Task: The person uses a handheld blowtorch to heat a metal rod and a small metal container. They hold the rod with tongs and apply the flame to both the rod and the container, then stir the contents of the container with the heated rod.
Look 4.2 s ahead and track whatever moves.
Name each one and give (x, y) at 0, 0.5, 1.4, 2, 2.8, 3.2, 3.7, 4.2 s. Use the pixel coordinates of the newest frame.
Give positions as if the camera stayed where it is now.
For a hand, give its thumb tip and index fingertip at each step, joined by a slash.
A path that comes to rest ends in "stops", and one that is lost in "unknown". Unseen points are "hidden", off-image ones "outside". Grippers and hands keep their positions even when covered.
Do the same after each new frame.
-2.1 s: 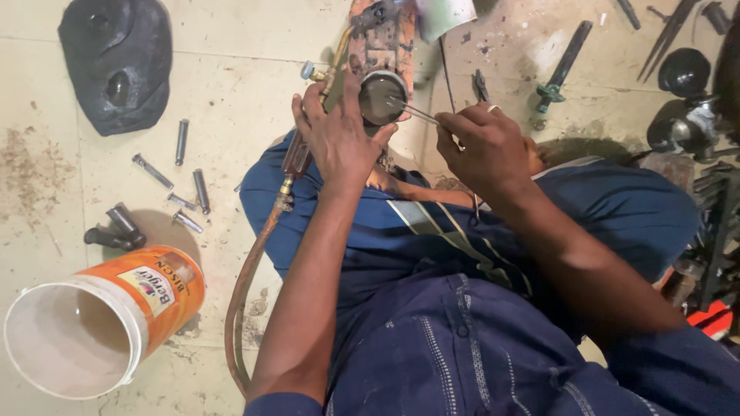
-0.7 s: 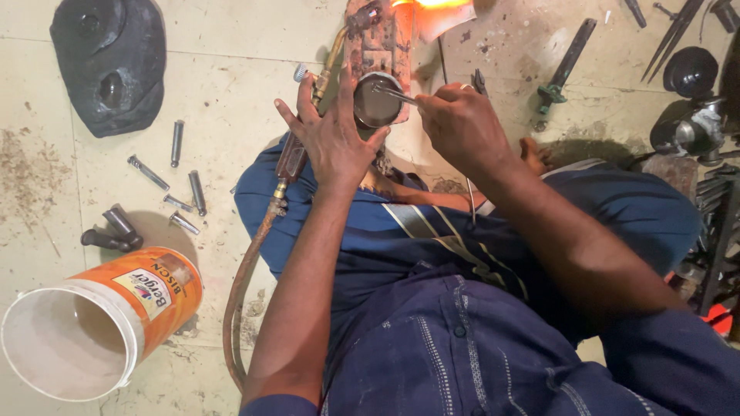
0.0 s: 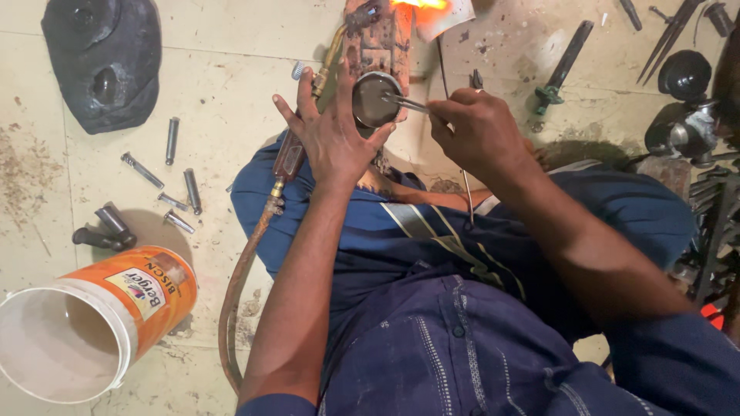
metal tweezers: (421, 109) (415, 104) (410, 98) (416, 108) (505, 36) (499, 43) (499, 43) (510, 36)
right hand: (432, 115)/(431, 110) (421, 116)/(418, 106) (420, 109)/(415, 98) (429, 116)/(426, 114) (520, 58)/(522, 43) (514, 56)/(516, 44) (511, 56)/(515, 44) (522, 52)/(530, 39)

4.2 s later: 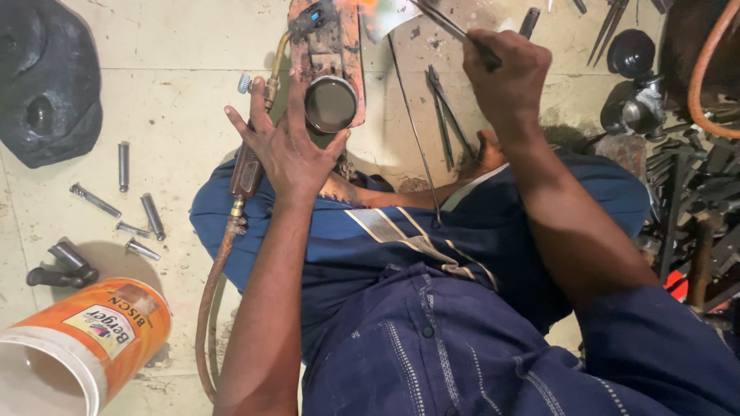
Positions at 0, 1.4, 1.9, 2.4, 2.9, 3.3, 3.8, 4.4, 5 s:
metal tweezers: (452, 30) (358, 114) (364, 117) (377, 127) (452, 35) (445, 37) (442, 37) (472, 41) (441, 45)
right hand: (465, 45)/(471, 32) (374, 132)/(370, 121) (378, 129)/(377, 120) (390, 139)/(386, 128) (468, 49)/(474, 37) (456, 47)/(461, 34) (454, 46)/(460, 35) (488, 56)/(491, 48) (454, 61)/(460, 50)

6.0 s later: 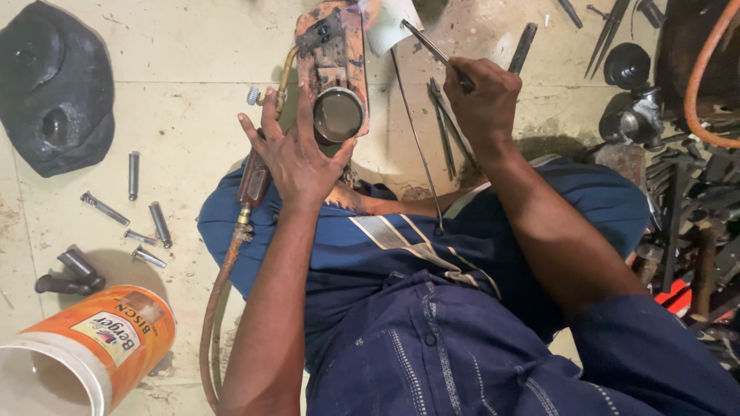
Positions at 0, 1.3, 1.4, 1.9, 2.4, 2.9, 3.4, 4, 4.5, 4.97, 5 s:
metal tweezers: (438, 54) (440, 55) (440, 55) (441, 54) (463, 51) (472, 69) (468, 70) (445, 58) (486, 46) (469, 64) (468, 63)
right hand: (449, 68)/(453, 59) (450, 67)/(453, 59) (450, 68)/(452, 59) (451, 67)/(455, 57) (471, 63)/(475, 57) (482, 77)/(483, 71) (475, 76)/(475, 70) (458, 73)/(462, 64) (489, 60)/(493, 57) (475, 72)/(475, 72) (474, 72)/(475, 71)

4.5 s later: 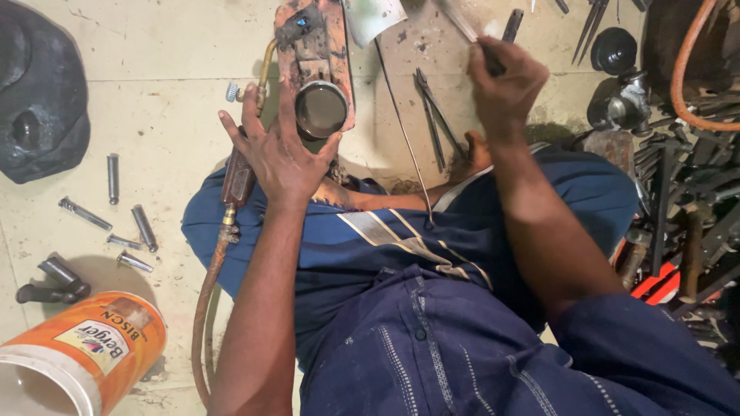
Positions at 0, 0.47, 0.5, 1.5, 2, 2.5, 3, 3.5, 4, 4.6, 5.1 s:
metal tweezers: (471, 32) (454, 52) (453, 51) (425, 46) (424, 46) (389, 117) (352, 127) (353, 129) (351, 136) (348, 133) (358, 127)
right hand: (473, 47)/(477, 43) (460, 60)/(461, 59) (459, 60)/(460, 59) (440, 64)/(444, 56) (436, 63)/(439, 54) (401, 125)/(402, 115) (369, 142)/(366, 133) (370, 141)/(367, 134) (367, 147)/(363, 138) (366, 145)/(362, 138) (375, 143)/(373, 134)

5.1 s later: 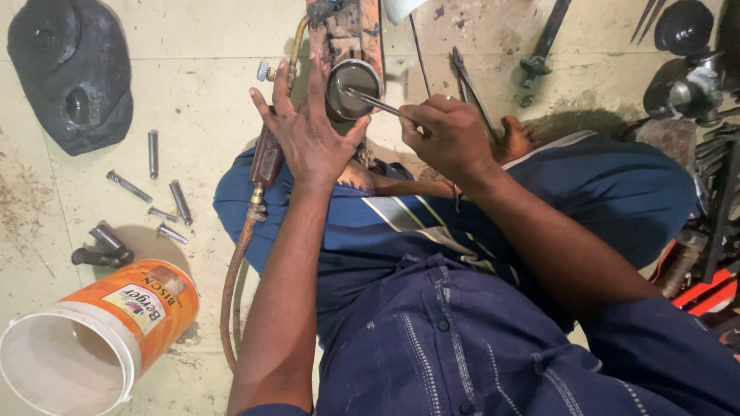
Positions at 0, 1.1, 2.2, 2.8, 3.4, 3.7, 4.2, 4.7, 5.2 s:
metal tweezers: (387, 107) (398, 103) (389, 106) (395, 98) (470, 30) (472, 22) (467, 21) (473, 20) (454, 46)
right hand: (404, 125)/(402, 115) (413, 119)/(411, 109) (406, 117)/(401, 109) (409, 111)/(408, 102) (482, 45)/(487, 36) (483, 33)/(486, 18) (479, 32)/(481, 20) (483, 31)/(485, 17) (463, 54)/(466, 47)

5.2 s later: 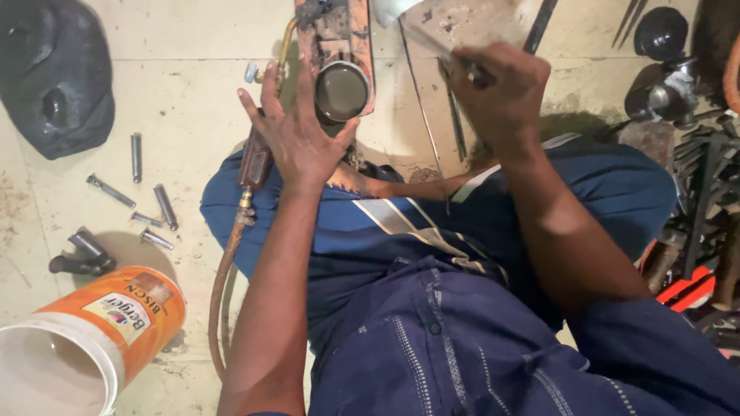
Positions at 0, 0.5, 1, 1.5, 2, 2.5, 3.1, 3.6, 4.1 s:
metal tweezers: (445, 52) (382, 108) (381, 109) (378, 107) (379, 110) (376, 101) (463, 27) stops
right hand: (454, 60)/(457, 53) (397, 121)/(395, 114) (397, 121)/(394, 115) (394, 119)/(392, 112) (395, 124)/(392, 116) (394, 119)/(393, 109) (474, 38)/(478, 27) (468, 39)/(469, 28) (474, 37)/(473, 26)

